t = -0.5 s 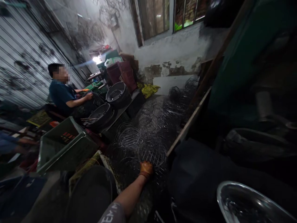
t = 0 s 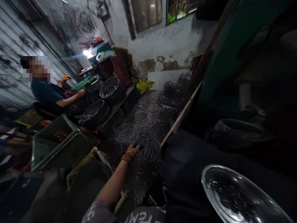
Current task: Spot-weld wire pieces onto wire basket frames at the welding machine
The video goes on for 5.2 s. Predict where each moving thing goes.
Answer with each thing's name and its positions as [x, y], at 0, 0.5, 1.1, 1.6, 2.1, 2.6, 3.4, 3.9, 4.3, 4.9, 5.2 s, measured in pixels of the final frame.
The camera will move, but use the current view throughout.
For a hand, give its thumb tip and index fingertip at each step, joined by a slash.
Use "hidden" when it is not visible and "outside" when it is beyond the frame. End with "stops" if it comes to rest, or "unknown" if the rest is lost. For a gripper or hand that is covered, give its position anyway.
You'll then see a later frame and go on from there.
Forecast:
round wire frame with parallel bars: [127, 136] [190, 133] [225, 154] [213, 145] [216, 145] [239, 129] [249, 117] [239, 116] [240, 113] [238, 113] [244, 111]
left hand: [142, 146]/[140, 147] [178, 175]/[180, 172] [192, 169]/[174, 136] [182, 150]/[183, 143] unknown

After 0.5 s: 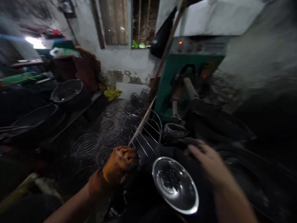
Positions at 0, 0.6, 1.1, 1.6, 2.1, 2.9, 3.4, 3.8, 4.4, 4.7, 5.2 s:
round wire frame with parallel bars: [144, 133] [163, 145] [157, 140] [159, 140] [169, 128] [173, 120] [171, 120] [171, 118] [170, 118] [172, 117] [172, 117]
left hand: [135, 169]/[137, 167] [144, 162]/[134, 138] [139, 148]/[140, 143] unknown
right hand: [182, 142]/[180, 141] [183, 156]/[177, 159] [174, 154]/[168, 153] [180, 138]/[177, 144] [181, 129]/[179, 134] [187, 120]/[186, 126] [186, 119]/[184, 121] [185, 117]/[184, 120] [184, 116]/[184, 118] [188, 119]/[189, 122] [187, 125]/[184, 132]

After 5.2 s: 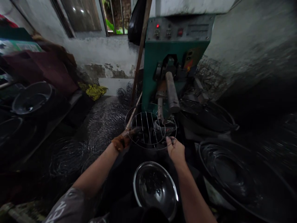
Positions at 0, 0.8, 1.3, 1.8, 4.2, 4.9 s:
round wire frame with parallel bars: [151, 126] [150, 122] [149, 122] [149, 122] [150, 118] [150, 127]
left hand: [136, 132]/[140, 128] [145, 127]/[147, 125] [133, 132]/[136, 124] [134, 130]/[140, 124] unknown
right hand: [167, 135]/[165, 141] [167, 123]/[166, 125] [168, 134]/[168, 137] [149, 145]/[149, 147] [162, 138]/[161, 138] [151, 148]/[151, 151]

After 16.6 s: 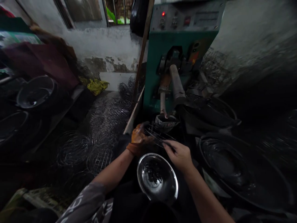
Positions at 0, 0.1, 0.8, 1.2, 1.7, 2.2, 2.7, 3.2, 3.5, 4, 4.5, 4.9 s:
round wire frame with parallel bars: [158, 134] [158, 135] [159, 134] [161, 136] [162, 134] [161, 134] [162, 134] [162, 132] [162, 131] [165, 127] [167, 125] [168, 122]
thin bent wire pieces: [157, 138] [158, 138] [157, 137] [162, 135] [163, 133] [163, 133] [163, 133] [163, 131] [163, 130] [165, 124] [167, 123] [168, 120]
left hand: [154, 135]/[149, 124] [152, 133]/[147, 124] [159, 137]/[152, 125] [150, 139]/[152, 125] [160, 142]/[162, 130] [156, 138]/[160, 130] [159, 139]/[158, 128] [158, 137]/[156, 126] [149, 130]/[154, 127] [155, 131]/[153, 128] [157, 128]/[156, 122] [158, 124]/[159, 118]
right hand: [166, 144]/[162, 142] [168, 147]/[164, 146] [163, 141]/[160, 141] [170, 141]/[167, 141] [167, 139]/[164, 139] [168, 136]/[166, 137] [168, 136]/[166, 137] [169, 134]/[169, 136] [170, 133]/[171, 137] [170, 127]/[173, 131] [173, 124]/[175, 127] [173, 122]/[174, 123]

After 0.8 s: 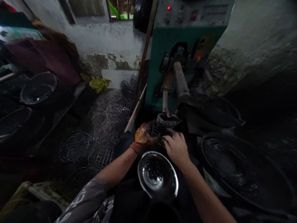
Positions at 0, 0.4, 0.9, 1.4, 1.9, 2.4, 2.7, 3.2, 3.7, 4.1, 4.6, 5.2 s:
round wire frame with parallel bars: [161, 133] [163, 135] [164, 133] [163, 132] [164, 132] [164, 131] [164, 130] [167, 125] [169, 124] [170, 121] stops
thin bent wire pieces: [159, 135] [164, 133] [165, 132] [165, 132] [165, 132] [165, 129] [165, 128] [167, 123] [169, 122] [170, 119] stops
left hand: [161, 135]/[154, 123] [152, 137]/[154, 123] [162, 140]/[165, 128] [157, 136]/[162, 128] [161, 138]/[160, 127] [160, 136]/[158, 125] [151, 128]/[156, 125] [157, 129]/[155, 126] [159, 126]/[158, 121] [160, 123]/[161, 116] [161, 120]/[162, 114] [162, 121]/[163, 114]
right hand: [164, 140]/[161, 139] [172, 140]/[170, 140] [169, 137]/[166, 137] [171, 135]/[168, 136] [170, 135]/[168, 136] [171, 133]/[171, 135] [172, 132]/[173, 136] [173, 126]/[175, 130] [176, 123]/[178, 126] [176, 121]/[176, 121] stops

